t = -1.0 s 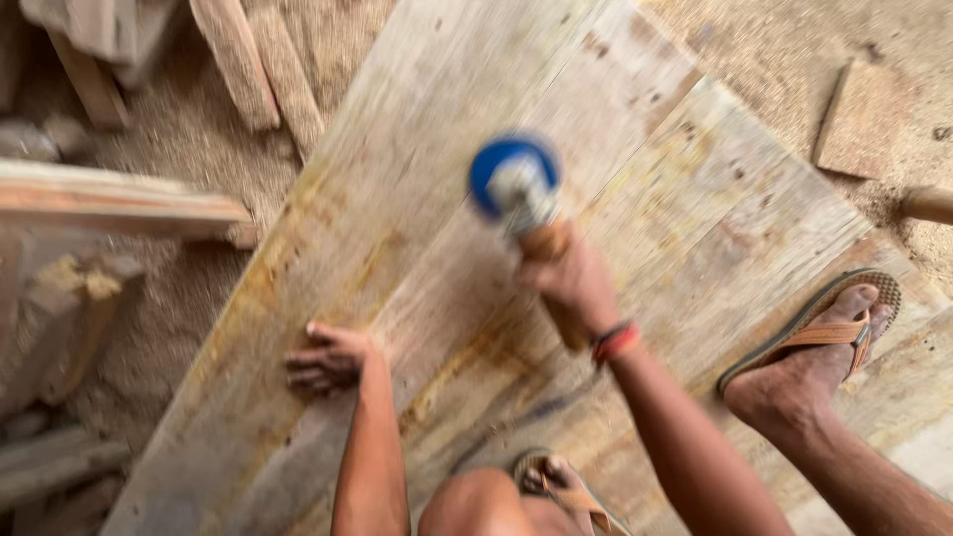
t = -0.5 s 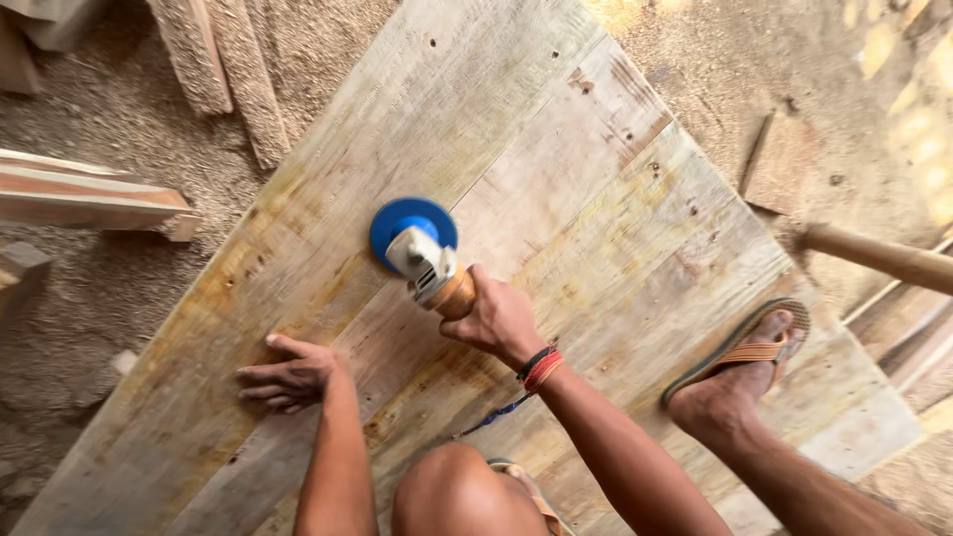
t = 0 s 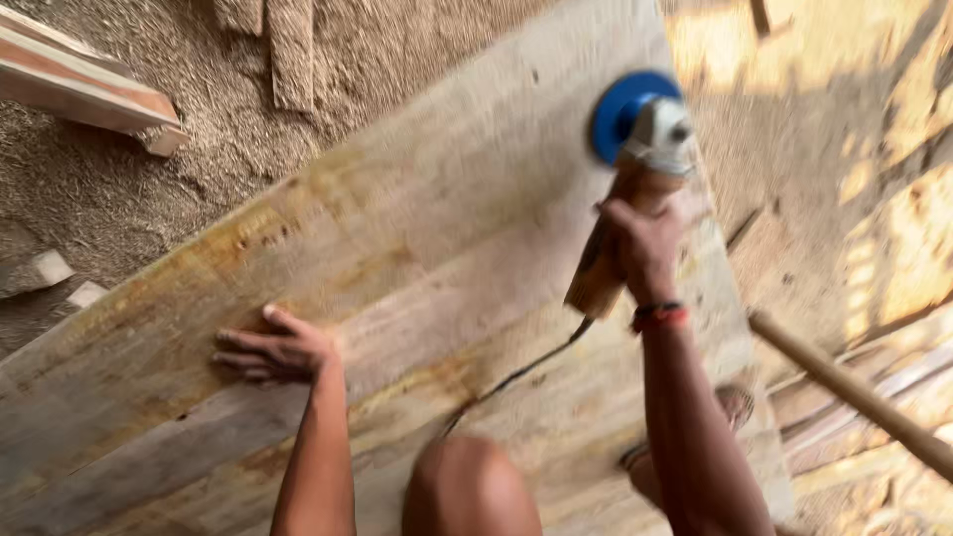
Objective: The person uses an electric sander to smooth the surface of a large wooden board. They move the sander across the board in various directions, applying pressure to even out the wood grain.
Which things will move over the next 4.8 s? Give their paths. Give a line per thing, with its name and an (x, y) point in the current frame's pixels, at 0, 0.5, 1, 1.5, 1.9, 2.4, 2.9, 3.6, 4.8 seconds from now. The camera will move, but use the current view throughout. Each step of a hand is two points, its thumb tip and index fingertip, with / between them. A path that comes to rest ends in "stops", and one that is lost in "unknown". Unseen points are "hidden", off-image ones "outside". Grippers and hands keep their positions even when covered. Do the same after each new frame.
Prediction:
electric sander with blue disc: (643, 176) (444, 68) outside (675, 17) outside outside outside outside (748, 22)
left hand: (268, 303)/(215, 335) (272, 304)/(222, 334) (273, 311)/(225, 338) (513, 260)/(471, 270) outside outside/(893, 7) outside (870, 35)/(815, 52) (875, 63)/(787, 96)
right hand: (603, 211)/(615, 196) (450, 145)/(469, 46) outside (691, 70)/(687, 90) outside outside/(816, 0) outside (774, 23)/(764, 14) (776, 48)/(755, 60)

